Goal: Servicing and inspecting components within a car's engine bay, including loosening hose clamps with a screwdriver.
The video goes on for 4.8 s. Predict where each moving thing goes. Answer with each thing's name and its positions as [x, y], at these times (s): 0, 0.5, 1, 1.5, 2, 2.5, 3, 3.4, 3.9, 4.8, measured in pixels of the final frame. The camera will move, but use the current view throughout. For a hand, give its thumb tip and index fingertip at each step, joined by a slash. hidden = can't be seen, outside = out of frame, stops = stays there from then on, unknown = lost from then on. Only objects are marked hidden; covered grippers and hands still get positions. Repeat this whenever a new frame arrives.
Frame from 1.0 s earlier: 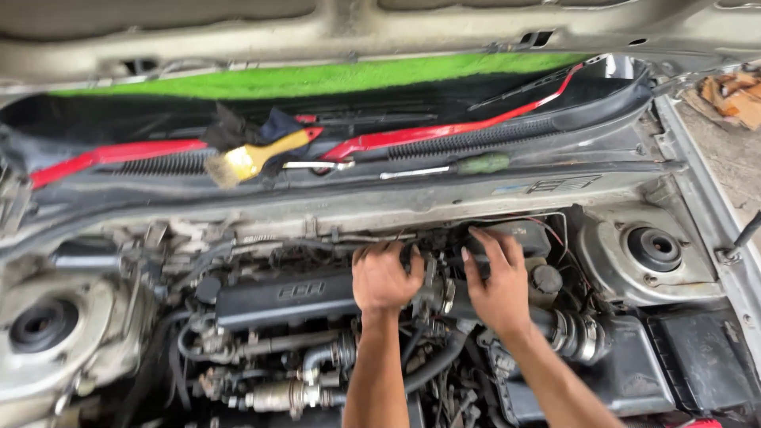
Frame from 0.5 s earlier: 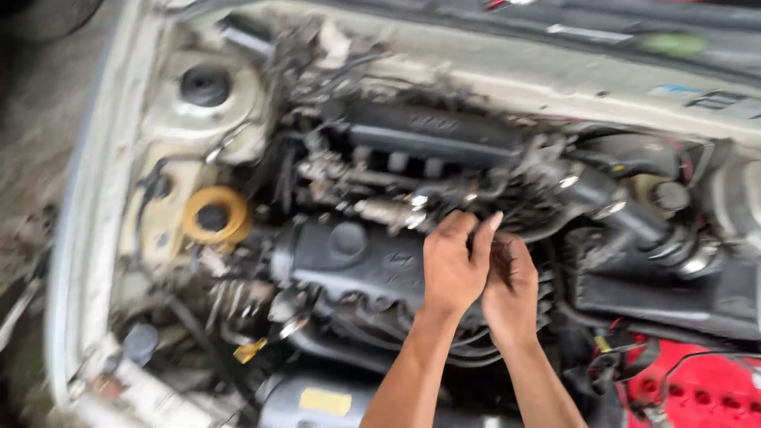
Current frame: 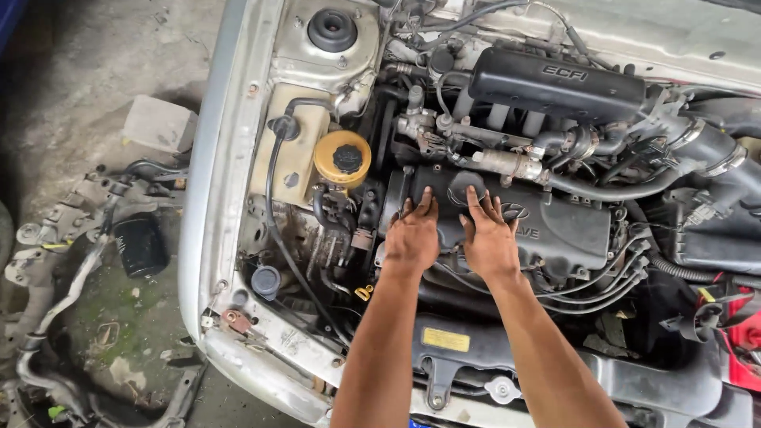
left hand: [425, 237]/[434, 202] [423, 258]/[429, 219] [419, 254]/[427, 218] [433, 260]/[424, 217] [429, 257]/[423, 218] [415, 239]/[417, 221] [306, 83]/[300, 38] [334, 49]/[322, 17] [332, 27]/outside [339, 26]/outside
right hand: [463, 220]/[470, 188] [446, 244]/[462, 203] [432, 246]/[464, 195] [433, 253]/[460, 203] [429, 252]/[458, 205] [415, 238]/[451, 198] [403, 229]/[442, 186] [407, 211]/[437, 178] [389, 46]/[403, 43] [384, 35]/[390, 41]

